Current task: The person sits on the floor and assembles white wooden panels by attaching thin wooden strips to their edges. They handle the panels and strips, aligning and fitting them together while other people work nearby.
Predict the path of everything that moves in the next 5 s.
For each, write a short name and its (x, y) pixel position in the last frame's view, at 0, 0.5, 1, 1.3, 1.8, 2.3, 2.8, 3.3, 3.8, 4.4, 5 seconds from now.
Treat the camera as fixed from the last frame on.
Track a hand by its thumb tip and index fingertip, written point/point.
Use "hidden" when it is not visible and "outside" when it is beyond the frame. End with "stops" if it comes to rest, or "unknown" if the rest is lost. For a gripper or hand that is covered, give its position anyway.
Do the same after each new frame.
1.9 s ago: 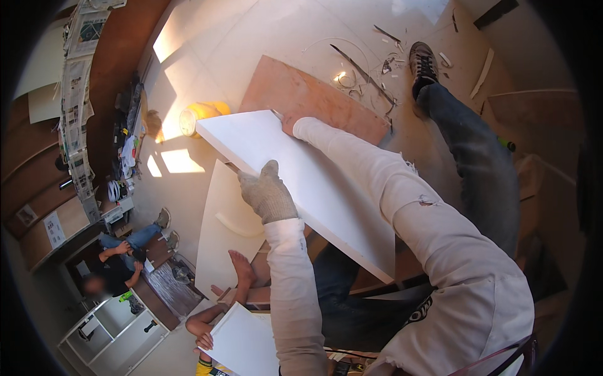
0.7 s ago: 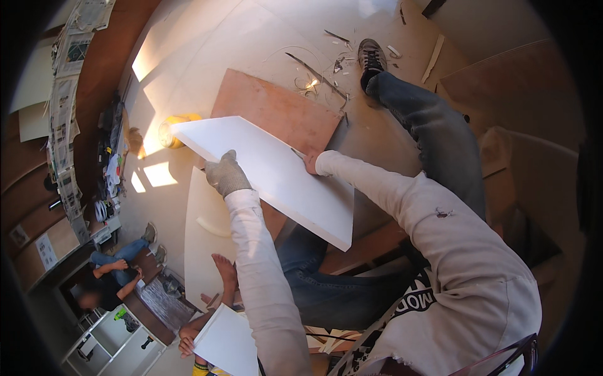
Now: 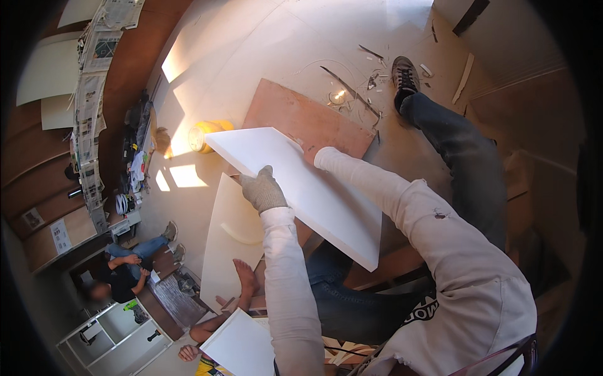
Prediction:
white wooden panel: (301, 188) (295, 184) (294, 185) (295, 186) (301, 190) (303, 191) (301, 190) (280, 178) (265, 166) (268, 164) (272, 164)
utility knife: (300, 144) (278, 131) (280, 132) (284, 135) (311, 156) (345, 181) (378, 193) (349, 183) (333, 173) (326, 158) (304, 149)
left hand: (267, 165)/(256, 165) (270, 164)/(256, 165) (271, 167)/(257, 166) (269, 167)/(256, 168) (268, 169)/(250, 166) (266, 166)/(255, 164) (270, 170)/(260, 167) (251, 166)/(245, 166) (232, 148)/(226, 151) (268, 168)/(260, 171) (270, 167)/(262, 170)
right hand: (303, 147)/(303, 145) (282, 134)/(285, 135) (285, 136)/(288, 137) (292, 139)/(295, 140) (318, 162)/(321, 162) (349, 188)/(351, 186) (374, 186)/(376, 198) (349, 182)/(347, 201) (333, 171)/(334, 191) (326, 158)/(331, 158) (307, 150)/(311, 149)

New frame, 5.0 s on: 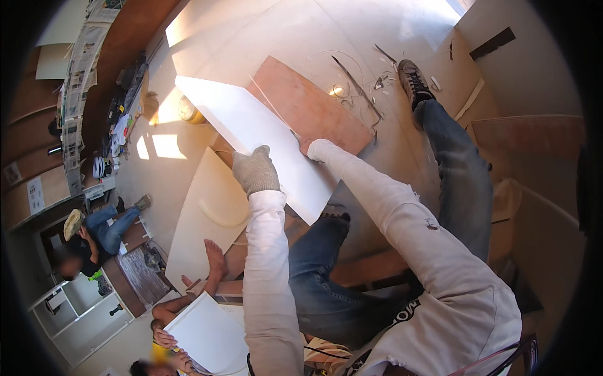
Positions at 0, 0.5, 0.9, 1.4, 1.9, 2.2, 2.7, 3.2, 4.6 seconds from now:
white wooden panel: (266, 144) (266, 142) (269, 144) (272, 145) (258, 135) (257, 134) (255, 134) (255, 136) (260, 140)
utility knife: (297, 136) (312, 150) (330, 167) (342, 181) (347, 177) (334, 175) (286, 129) (289, 132) (338, 181)
left hand: (264, 147)/(254, 149) (264, 142)/(254, 142) (263, 142)/(253, 143) (264, 143)/(254, 144) (246, 134)/(236, 135) (262, 145)/(250, 146) (261, 150)/(250, 151) (262, 149)/(250, 152) (260, 145)/(248, 146)
right hand: (300, 137)/(304, 138) (319, 156)/(320, 152) (334, 176)/(335, 171) (344, 183)/(349, 188) (347, 178)/(349, 187) (337, 175)/(341, 181) (293, 132)/(294, 130) (295, 139)/(295, 138) (342, 185)/(342, 183)

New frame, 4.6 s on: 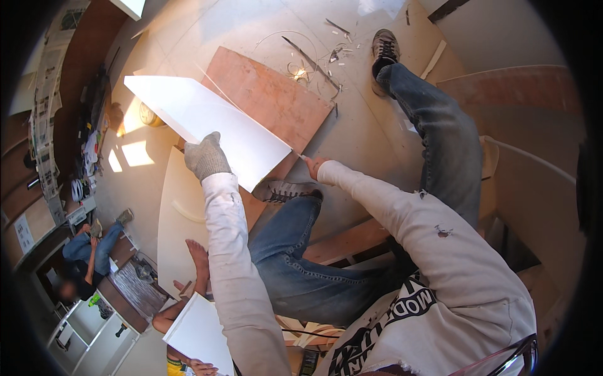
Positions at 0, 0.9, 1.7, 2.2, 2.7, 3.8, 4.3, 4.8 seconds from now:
white wooden panel: (215, 128) (206, 123) (209, 127) (209, 126) (207, 129) (215, 124) (217, 122) (206, 117)
utility knife: (304, 158) (255, 121) (270, 132) (263, 128) (257, 125) (305, 157) (313, 167) (339, 118)
left hand: (215, 133)/(204, 136) (218, 131)/(209, 134) (215, 133)/(204, 136) (216, 133)/(206, 137) (216, 136)/(204, 138) (216, 132)/(203, 134) (217, 129)/(208, 132) (177, 131)/(175, 110)
right hand: (308, 161)/(309, 160) (260, 123)/(263, 123) (276, 136)/(279, 137) (270, 129)/(273, 129) (262, 125)/(266, 127) (307, 163)/(308, 160) (314, 165)/(323, 172) (340, 128)/(357, 131)

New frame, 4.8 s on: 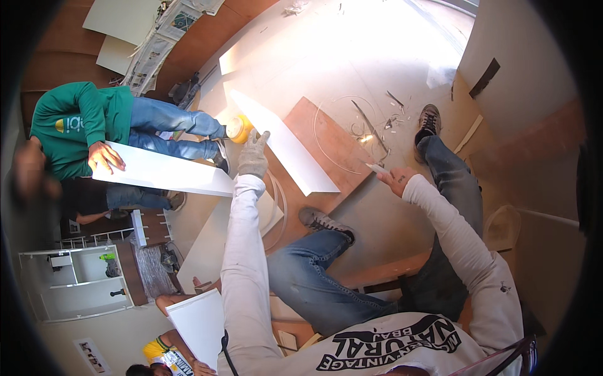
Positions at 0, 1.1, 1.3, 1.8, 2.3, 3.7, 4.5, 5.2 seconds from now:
white wooden panel: (285, 148) (284, 154) (284, 148) (277, 144) (286, 176) (280, 180) (299, 159) (303, 158)
utility knife: (379, 170) (368, 136) (408, 113) (360, 167) (356, 194) (357, 201) (371, 191) (365, 194)
left hand: (261, 150)/(264, 135) (263, 148)/(268, 146) (256, 147)/(261, 141) (253, 126)/(247, 123) (263, 159)/(259, 158) (250, 174)/(250, 172) (284, 137)/(277, 141) (285, 132)/(278, 139)
right hand: (377, 176)/(391, 183) (370, 143)/(374, 138) (398, 122)/(401, 122) (356, 172)/(363, 174) (349, 202)/(352, 202) (352, 209)/(356, 209) (370, 196)/(370, 197) (364, 197)/(367, 196)

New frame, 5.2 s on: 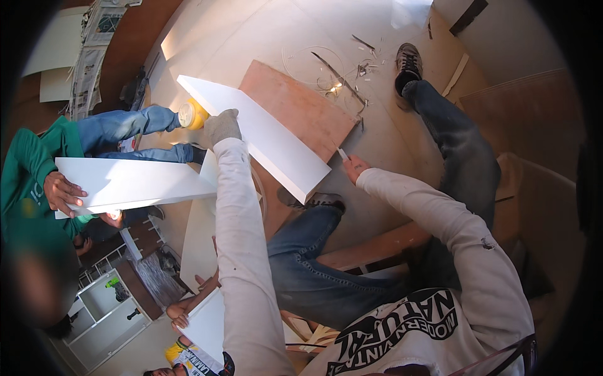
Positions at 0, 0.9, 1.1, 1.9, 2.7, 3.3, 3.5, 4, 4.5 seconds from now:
white wooden panel: (262, 134) (258, 143) (258, 144) (260, 145) (256, 136) (240, 137) stops
utility knife: (344, 156) (303, 145) (308, 149) (349, 177) (319, 130) (329, 112) (312, 123) (312, 114) (315, 108)
left hand: (234, 110)/(228, 119) (231, 121)/(225, 124) (228, 121)/(222, 126) (228, 122)/(222, 127) (236, 118)/(232, 125) (274, 158)/(273, 153) (277, 156)/(275, 152) (274, 157)/(270, 150) (277, 151)/(273, 145)
right hand: (344, 160)/(347, 157) (308, 153)/(308, 149) (312, 158)/(312, 155) (351, 184)/(352, 181) (318, 135)/(324, 128) (330, 129)/(334, 107) (314, 136)/(317, 112) (310, 130)/(315, 105) (313, 123)/(318, 99)

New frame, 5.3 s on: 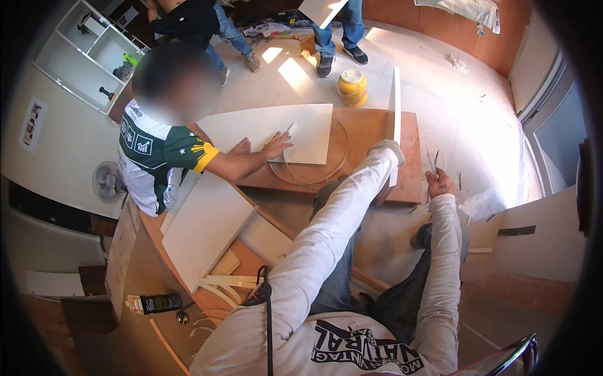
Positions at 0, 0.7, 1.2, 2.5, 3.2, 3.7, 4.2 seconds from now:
white wooden panel: (393, 130) (391, 130) (390, 130) (383, 142) (368, 134) (372, 134) (386, 139)
utility knife: (432, 167) (431, 167) (430, 170) (466, 168) (424, 163) (425, 156) (456, 193)
right hand: (428, 172)/(436, 169) (427, 172)/(436, 169) (426, 173)/(435, 170) (454, 169)/(451, 170) (425, 172)/(427, 172) (410, 157)/(412, 161) (444, 218)/(459, 189)

